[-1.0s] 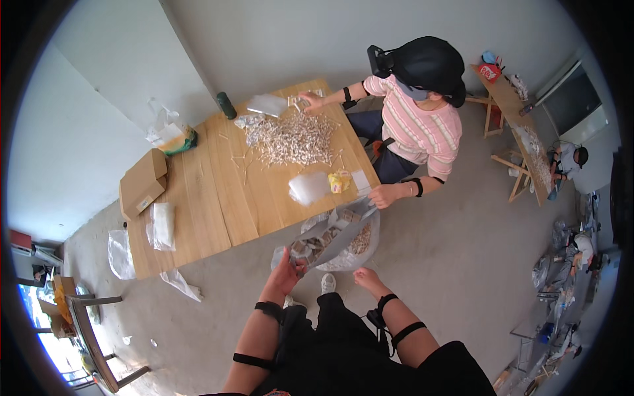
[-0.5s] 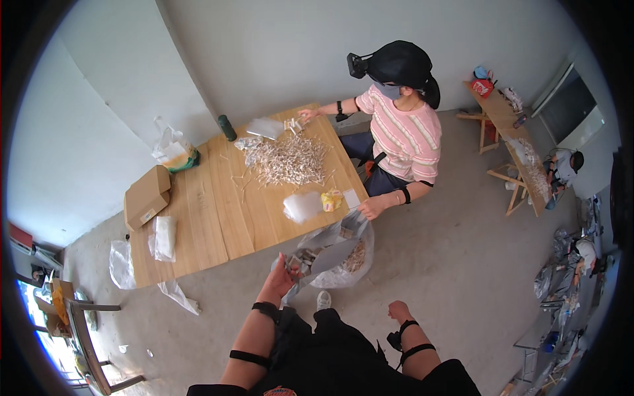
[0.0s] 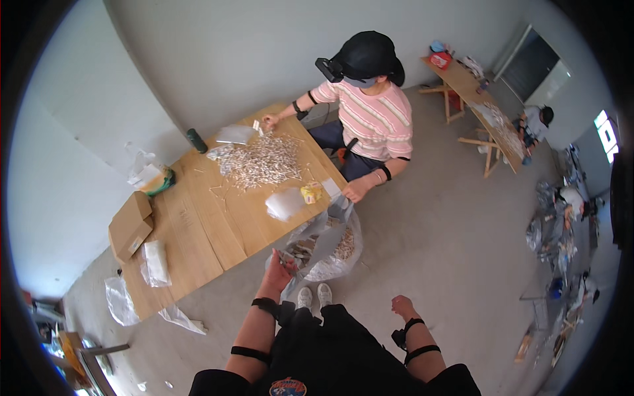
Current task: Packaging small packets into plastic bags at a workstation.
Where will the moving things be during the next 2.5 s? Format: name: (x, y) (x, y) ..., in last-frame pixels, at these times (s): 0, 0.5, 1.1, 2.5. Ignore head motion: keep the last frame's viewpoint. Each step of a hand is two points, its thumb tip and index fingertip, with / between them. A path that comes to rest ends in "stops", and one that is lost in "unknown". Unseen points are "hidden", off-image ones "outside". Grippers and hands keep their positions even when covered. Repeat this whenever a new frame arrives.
gray plastic bag of packets: (312, 246) (314, 241) (328, 245) (495, 219)
left hand: (273, 248)/(284, 252) (273, 245)/(286, 250) (282, 246)/(292, 248) (487, 210)/(485, 211)
right hand: (392, 303)/(391, 305) (401, 339)/(399, 339) (418, 346)/(416, 346) (468, 350)/(464, 350)

